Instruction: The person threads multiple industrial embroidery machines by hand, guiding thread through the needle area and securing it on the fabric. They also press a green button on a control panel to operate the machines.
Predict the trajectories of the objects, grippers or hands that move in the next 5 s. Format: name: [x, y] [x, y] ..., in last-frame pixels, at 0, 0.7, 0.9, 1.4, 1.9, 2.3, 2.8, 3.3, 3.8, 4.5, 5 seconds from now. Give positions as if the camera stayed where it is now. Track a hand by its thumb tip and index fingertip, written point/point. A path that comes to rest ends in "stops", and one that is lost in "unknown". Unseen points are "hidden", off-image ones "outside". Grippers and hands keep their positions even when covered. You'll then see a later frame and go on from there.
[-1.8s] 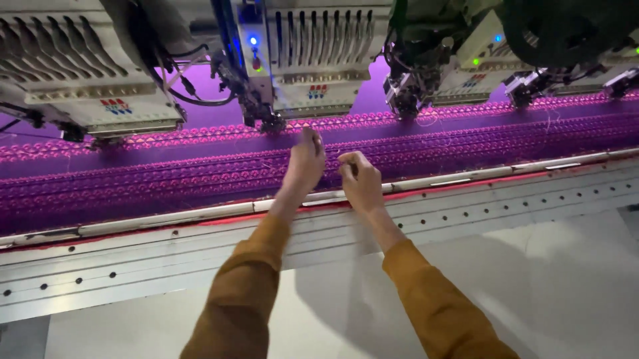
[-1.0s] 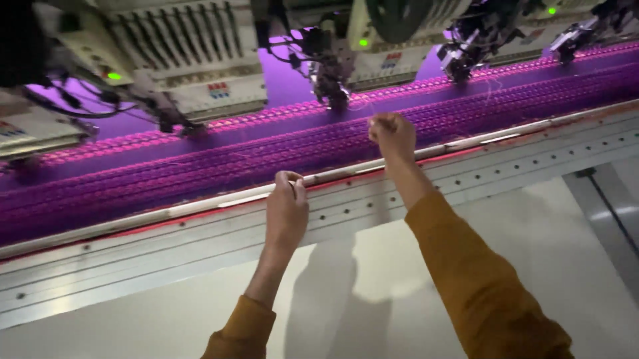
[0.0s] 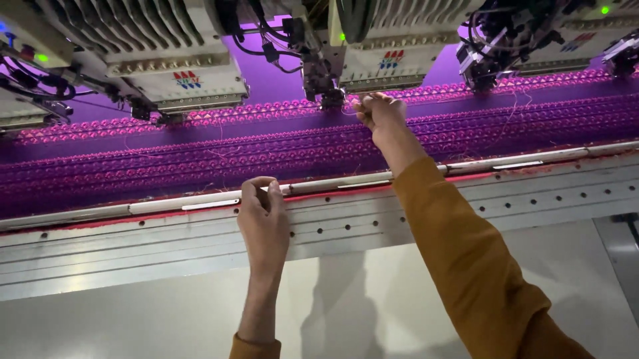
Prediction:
thin pink thread: [352, 105] [354, 103] [356, 106] [366, 121] [367, 130] [370, 133] [370, 121] [368, 140] [366, 141] [356, 187] hidden
left hand: [270, 187]/[273, 184] [260, 192]/[264, 188] [267, 188]/[269, 186] [366, 136]/[372, 147] [352, 159]/[360, 159] [370, 176]/[388, 174] [362, 146]/[377, 143] [369, 166]/[384, 159] [352, 157]/[366, 152] [345, 181]/[363, 180] [223, 268]/[232, 280]
right hand: [367, 101]/[370, 96] [360, 95]/[362, 98] [361, 103]/[359, 100] [370, 164]/[366, 161] [385, 167]/[377, 166] [375, 108]/[377, 114] [365, 92]/[371, 99] [360, 111]/[360, 120] [350, 83]/[352, 94] [361, 158]/[347, 183] [273, 261]/[271, 280]

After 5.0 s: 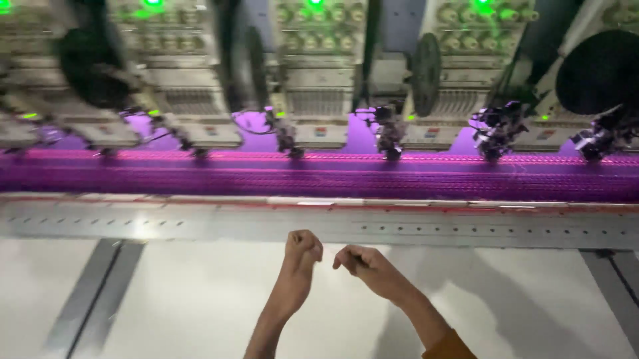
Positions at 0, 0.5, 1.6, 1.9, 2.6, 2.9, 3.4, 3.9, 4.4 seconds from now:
thin pink thread: hidden hidden hidden hidden hidden [263, 170] [267, 171] [266, 166] [248, 164]
left hand: [311, 248]/[316, 258] [257, 345]/[259, 355] [182, 328]/[205, 323] [218, 259]/[220, 271] [233, 181]/[233, 187] [242, 174]/[239, 177] [241, 173]/[240, 179] [245, 172]/[243, 178] [239, 174]/[239, 176]
right hand: [341, 256]/[337, 271] [263, 340]/[269, 353] [212, 345]/[213, 351] [225, 275]/[226, 276] [266, 169]/[266, 168] [269, 160]/[275, 161] [270, 157]/[271, 156] [265, 158]/[265, 158] [255, 162]/[256, 158]

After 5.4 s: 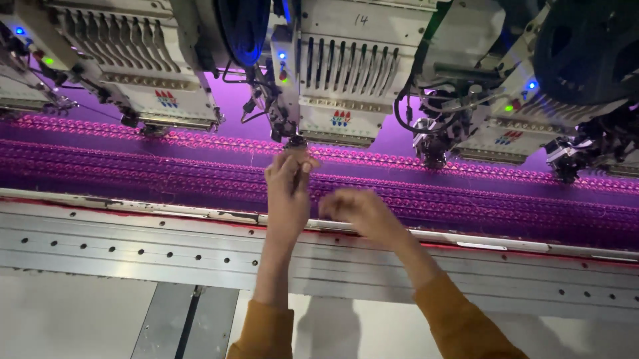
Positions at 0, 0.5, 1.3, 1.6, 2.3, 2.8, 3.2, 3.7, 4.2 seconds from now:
thin pink thread: [310, 168] [338, 184] [318, 189] [314, 201] [313, 202] [304, 205] [299, 209] stops
left hand: [305, 166]/[318, 169] [328, 202]/[343, 209] [291, 200]/[306, 204] [289, 200]/[304, 204] [288, 200]/[304, 202] [281, 201]/[296, 202] [273, 204]/[288, 206] stops
right hand: [325, 213]/[322, 213] [343, 134]/[340, 138] [333, 157]/[333, 155] [335, 150]/[334, 147] [328, 151]/[328, 154] [332, 147]/[332, 148] [338, 143]/[337, 145] [329, 155]/[334, 154] [325, 160]/[323, 159]

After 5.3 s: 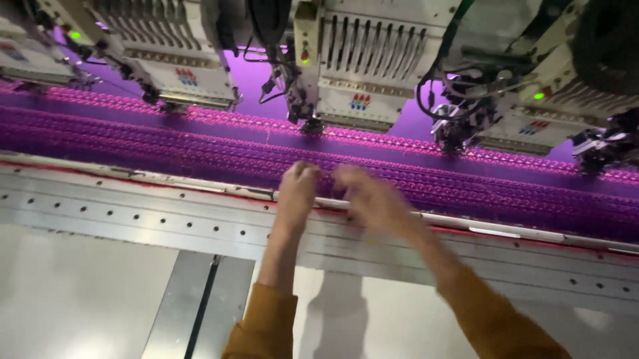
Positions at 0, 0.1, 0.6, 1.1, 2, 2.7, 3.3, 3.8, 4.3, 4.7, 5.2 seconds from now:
thin pink thread: [319, 176] [337, 179] [333, 177] [334, 180] hidden hidden hidden hidden hidden hidden hidden
left hand: [310, 169]/[321, 172] [331, 185]/[339, 187] [321, 185]/[332, 185] [343, 194]/[356, 192] [356, 303]/[355, 308] outside outside outside outside outside [66, 288]/[64, 282]
right hand: [346, 196]/[341, 180] [346, 147]/[343, 152] [342, 119]/[345, 127] [348, 171]/[339, 171] [369, 328]/[360, 333] outside outside outside outside outside [62, 331]/[91, 295]

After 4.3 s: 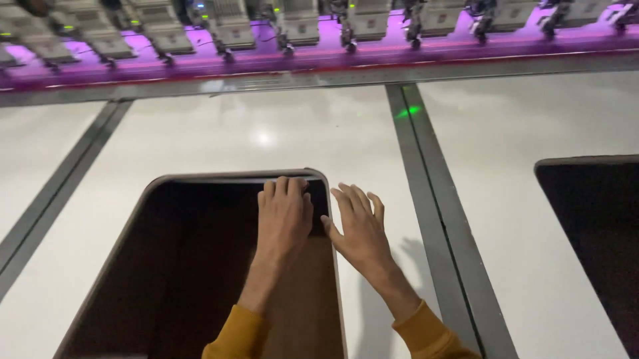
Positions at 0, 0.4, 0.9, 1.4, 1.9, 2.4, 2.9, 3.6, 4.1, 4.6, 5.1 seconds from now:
thin pink thread: hidden hidden hidden hidden [379, 92] [376, 91] [379, 92] [369, 106] [377, 95] [378, 98] [359, 92]
left hand: [307, 200]/[302, 189] [306, 169]/[305, 167] [329, 124]/[327, 124] [354, 100]/[350, 99] [353, 93]/[351, 94] [349, 94]/[348, 94] [348, 90]/[347, 92] [371, 99]/[374, 105] [376, 99]/[383, 99] [366, 90]/[373, 86] [351, 95]/[358, 93]
right hand: [322, 218]/[332, 191] [327, 195]/[337, 178] [331, 142]/[337, 128] [360, 101]/[362, 94] [386, 90]/[386, 89] [381, 87]/[384, 86] [383, 88]/[384, 89] [371, 119]/[362, 115] [384, 76]/[379, 82] [385, 76]/[383, 79] [405, 91]/[409, 88]

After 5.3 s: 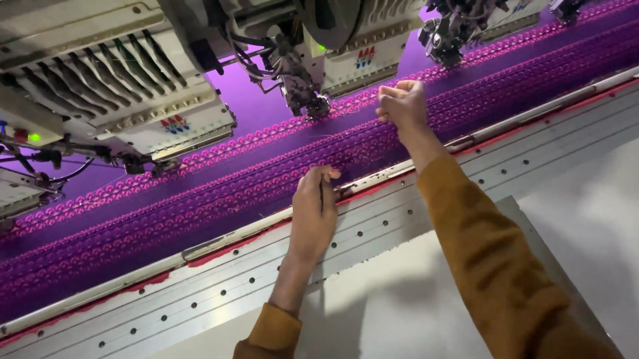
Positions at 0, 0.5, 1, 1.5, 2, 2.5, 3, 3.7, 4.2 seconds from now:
thin pink thread: [337, 173] [332, 174] [335, 174] [326, 170] [317, 168] [310, 171] [283, 203] [179, 259] [174, 242]
left hand: [324, 179]/[337, 175] [318, 180]/[332, 176] [322, 179]/[335, 175] [317, 181]/[326, 172] [313, 181]/[318, 172] [308, 178]/[311, 173] [281, 196]/[300, 208] [165, 261]/[187, 264] [158, 241]/[184, 247]
right hand: [383, 97]/[403, 85] [371, 105]/[377, 89] [363, 120]/[356, 119] [345, 126]/[340, 120] [347, 134]/[344, 138] [355, 141]/[351, 136] [291, 205]/[283, 198] [260, 135]/[263, 131] [273, 126]/[272, 126]

